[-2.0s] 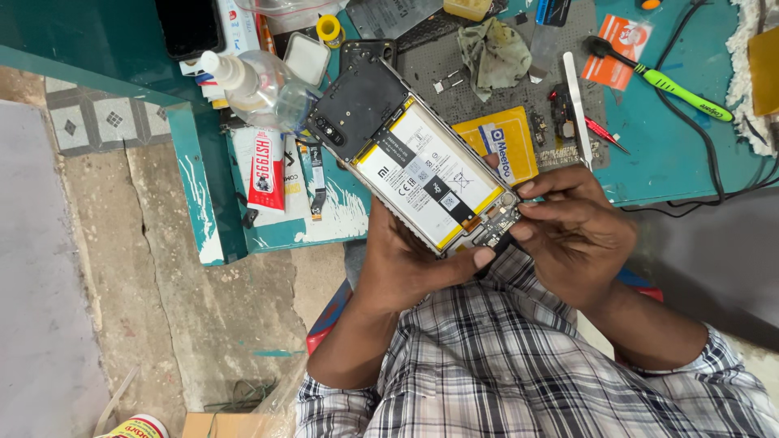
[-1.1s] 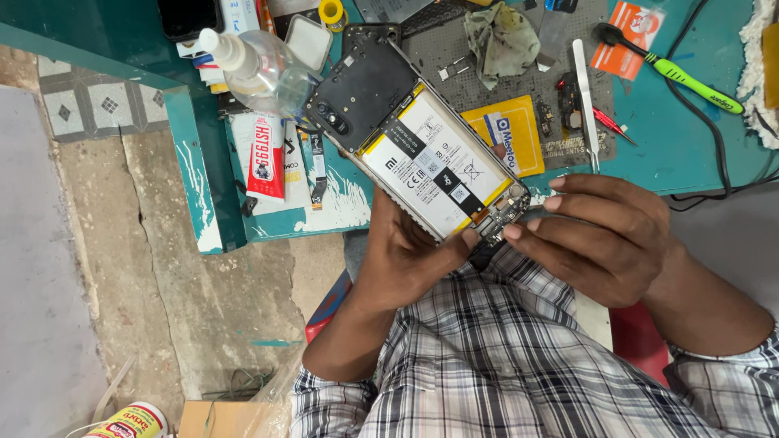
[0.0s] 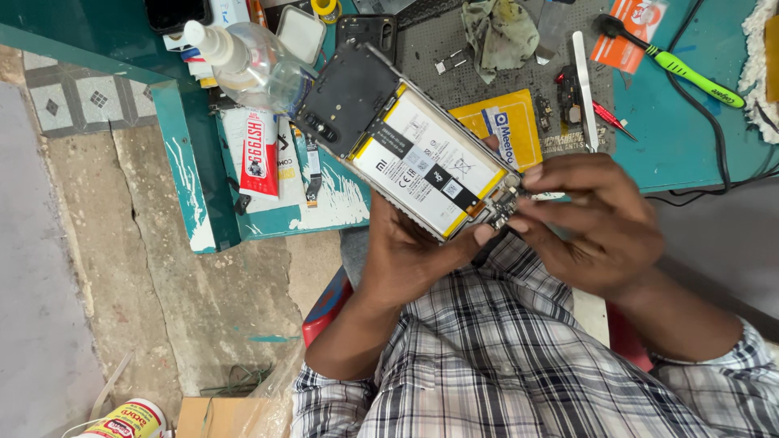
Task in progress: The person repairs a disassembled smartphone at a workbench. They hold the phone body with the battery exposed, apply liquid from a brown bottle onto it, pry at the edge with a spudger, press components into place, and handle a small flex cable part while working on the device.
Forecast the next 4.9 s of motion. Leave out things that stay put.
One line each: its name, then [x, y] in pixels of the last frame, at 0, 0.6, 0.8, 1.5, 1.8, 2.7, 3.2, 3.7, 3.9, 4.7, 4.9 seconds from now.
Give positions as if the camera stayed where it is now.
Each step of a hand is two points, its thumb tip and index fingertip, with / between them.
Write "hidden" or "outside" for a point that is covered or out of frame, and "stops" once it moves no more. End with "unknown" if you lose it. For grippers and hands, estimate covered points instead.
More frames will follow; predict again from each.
opened smartphone body with exposed battery: [408, 145] [422, 206] [453, 187] [457, 146] [454, 147] [472, 144] [472, 144] [472, 144] [472, 144] [473, 150] [471, 154]
small charging circuit board: [506, 207] [502, 190] [529, 159] [535, 117] [527, 143] [494, 165] [546, 171] [533, 146] [517, 129] [507, 118] [506, 117]
left hand: [487, 229]/[441, 146] [499, 243]/[447, 197] [507, 263]/[477, 215] [456, 200]/[436, 155] [449, 198]/[436, 138] [482, 151]/[479, 149] [456, 135]/[457, 115] [502, 117]/[504, 97] [497, 118]/[503, 106] [480, 120]/[480, 122] [478, 122]/[483, 121]
right hand: [511, 219]/[524, 199] [505, 208]/[511, 178] [530, 176]/[536, 151] [539, 134]/[546, 127] [531, 157]/[536, 147] [505, 188]/[503, 172] [542, 185]/[550, 174] [539, 182]/[543, 171] [534, 176]/[530, 159] [533, 172]/[522, 143] [535, 166]/[522, 144]

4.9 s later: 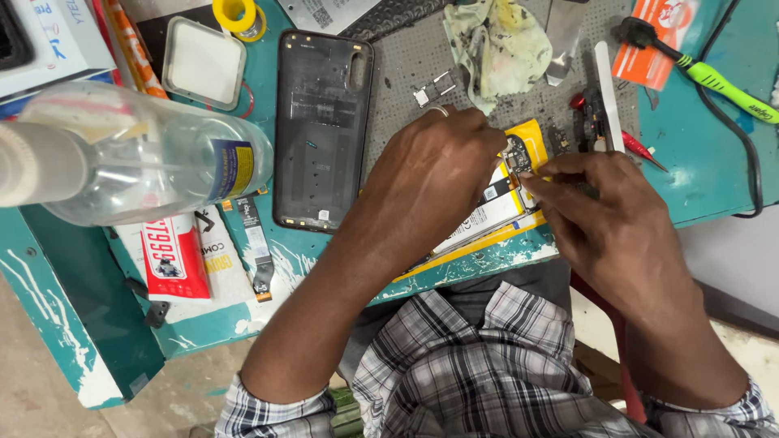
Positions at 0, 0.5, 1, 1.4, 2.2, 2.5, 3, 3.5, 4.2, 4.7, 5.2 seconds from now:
opened smartphone body with exposed battery: [477, 213] [479, 215] [478, 214] [476, 216] [481, 209] [473, 202] [449, 212] [450, 212] [454, 212] [456, 214] [463, 213]
small charging circuit board: [516, 158] [517, 152] [518, 150] [517, 148] [521, 165] [521, 165] [493, 169] [491, 166] [487, 161] stops
left hand: [474, 161]/[480, 160] [472, 162]/[483, 154] [471, 165]/[484, 154] [473, 163]/[489, 151] [508, 166]/[508, 82] [484, 250]/[469, 157] [462, 256]/[448, 171] [462, 257]/[448, 170] [465, 257]/[446, 164] [483, 249]/[459, 156] [488, 247]/[467, 155]
right hand: [544, 205]/[529, 181] [541, 203]/[528, 166] [552, 212]/[531, 164] [537, 212]/[520, 160] [541, 219]/[561, 176] [508, 227]/[534, 182] [499, 220]/[483, 171] [514, 194]/[493, 170] [492, 161]/[501, 142] [497, 159]/[499, 157] [503, 162]/[505, 155]

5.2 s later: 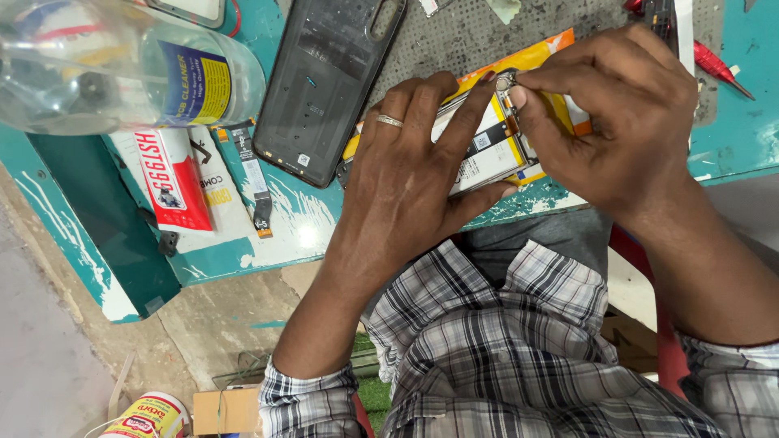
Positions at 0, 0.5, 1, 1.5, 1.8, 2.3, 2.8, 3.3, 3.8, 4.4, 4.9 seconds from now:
opened smartphone body with exposed battery: [475, 151] [480, 153] [485, 154] [483, 149] [486, 150] [488, 152] [489, 153] [490, 152] [491, 155] [491, 149] [500, 152]
small charging circuit board: [508, 83] [513, 88] [531, 105] [536, 99] [530, 95] [530, 92] [533, 96] [542, 98] [536, 79] [536, 99] [536, 100]
left hand: [507, 193]/[485, 80] [513, 185]/[495, 78] [517, 183]/[499, 80] [517, 182]/[507, 80] [521, 177]/[500, 86] [524, 176]/[501, 79] [527, 179]/[505, 75] [527, 177]/[505, 75] [522, 180]/[498, 84] [521, 180]/[501, 72] [512, 193]/[504, 89]
right hand: [532, 91]/[535, 82] [531, 96]/[530, 87] [573, 129]/[544, 97] [568, 106]/[553, 84] [557, 103]/[552, 96] [544, 93]/[546, 87] [553, 101]/[547, 83] [570, 97]/[550, 91] [568, 108]/[538, 98] [556, 87]/[555, 67] [549, 73]/[559, 62]

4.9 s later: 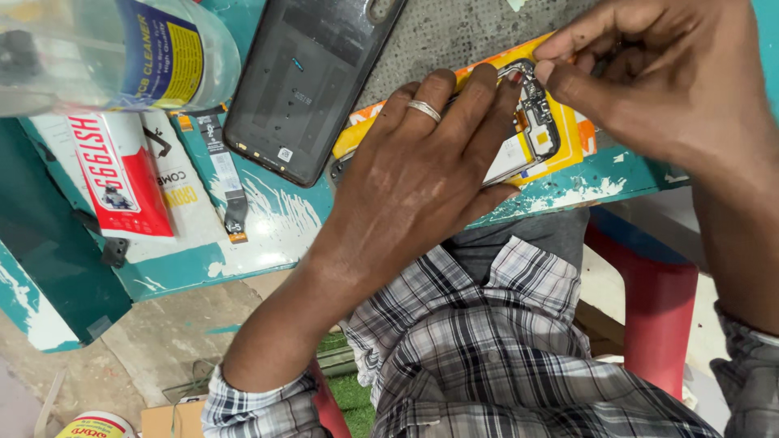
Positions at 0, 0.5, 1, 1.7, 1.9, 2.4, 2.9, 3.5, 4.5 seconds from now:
opened smartphone body with exposed battery: [502, 148] [505, 147] [505, 148] [506, 149] [505, 150] [507, 151] [510, 151] [507, 149] [452, 140]
small charging circuit board: [534, 95] [538, 100] [537, 100] [539, 103] [537, 103] [537, 104] [539, 106] [537, 106] [514, 91]
left hand: [507, 191]/[506, 81] [507, 184]/[504, 88] [504, 188]/[505, 91] [507, 186]/[511, 82] [502, 192]/[503, 85] [506, 187]/[505, 81] [509, 181]/[509, 77] [512, 184]/[514, 85] [442, 215]/[437, 119]
right hand: [548, 67]/[558, 56] [541, 70]/[545, 53] [534, 70]/[545, 49] [538, 75]/[545, 51] [537, 72]/[544, 48] [538, 74]/[544, 49] [537, 77]/[548, 61] [541, 85]/[534, 64] [520, 177]/[569, 96]

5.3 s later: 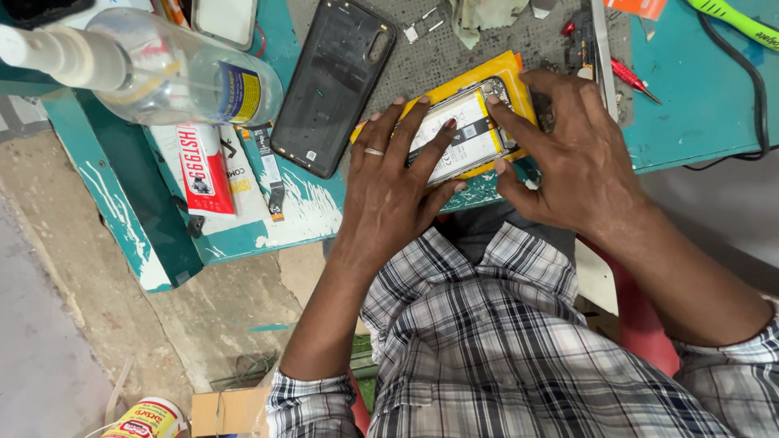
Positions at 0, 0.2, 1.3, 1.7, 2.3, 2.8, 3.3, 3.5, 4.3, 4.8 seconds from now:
opened smartphone body with exposed battery: [448, 139] [448, 141] [447, 139] [462, 135] [462, 132] [462, 130] [466, 136] stops
small charging circuit board: [498, 94] [498, 95] [494, 95] [498, 107] [499, 110] [500, 110] [496, 106] [494, 92] stops
left hand: [462, 187]/[449, 125] [464, 188]/[451, 126] [461, 186]/[449, 125] [487, 170]/[482, 98] [484, 166]/[484, 94] [486, 165]/[487, 95] [484, 163]/[477, 88] [485, 162]/[462, 82] [487, 168]/[464, 82] [486, 170]/[469, 86]
right hand: [503, 165]/[497, 105] [498, 160]/[494, 106] [501, 144]/[483, 103] [514, 92]/[514, 85] [506, 97]/[511, 86] [507, 95]/[512, 85] [505, 102]/[507, 83] [497, 140]/[497, 107] [492, 134]/[491, 109] [499, 119]/[492, 108]

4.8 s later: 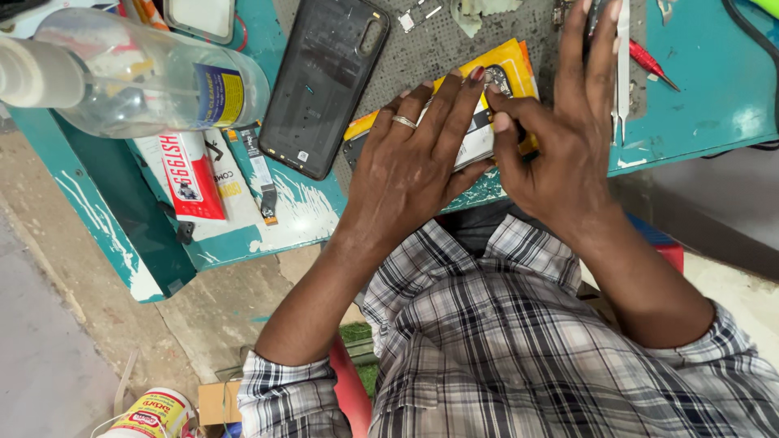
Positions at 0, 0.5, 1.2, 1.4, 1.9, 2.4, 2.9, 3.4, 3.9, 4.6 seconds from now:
opened smartphone body with exposed battery: [470, 131] [467, 132] [443, 121] stops
black plastic speaker module: hidden hidden [587, 41] [586, 59] [507, 97] [490, 154] [464, 202] [311, 244] [257, 264] [307, 262]
green and black toothbrush: outside outside outside outside outside outside [562, 208] [338, 291] [232, 370] [251, 400]
left hand: [488, 164]/[470, 77] [485, 166]/[469, 72] [477, 219]/[444, 180] [476, 198]/[437, 143] [496, 116]/[488, 94] [478, 153]/[481, 144] [454, 223]/[451, 223] [296, 232]/[303, 220] [241, 257]/[243, 246] [281, 253]/[295, 232]
right hand: [502, 111]/[494, 97] [514, 109]/[504, 88] [589, 87]/[602, 59] [583, 84]/[594, 66] [632, 43]/[636, 36] outside [478, 181]/[473, 174] [394, 200]/[365, 168] [359, 254]/[279, 255] [367, 245]/[297, 254]

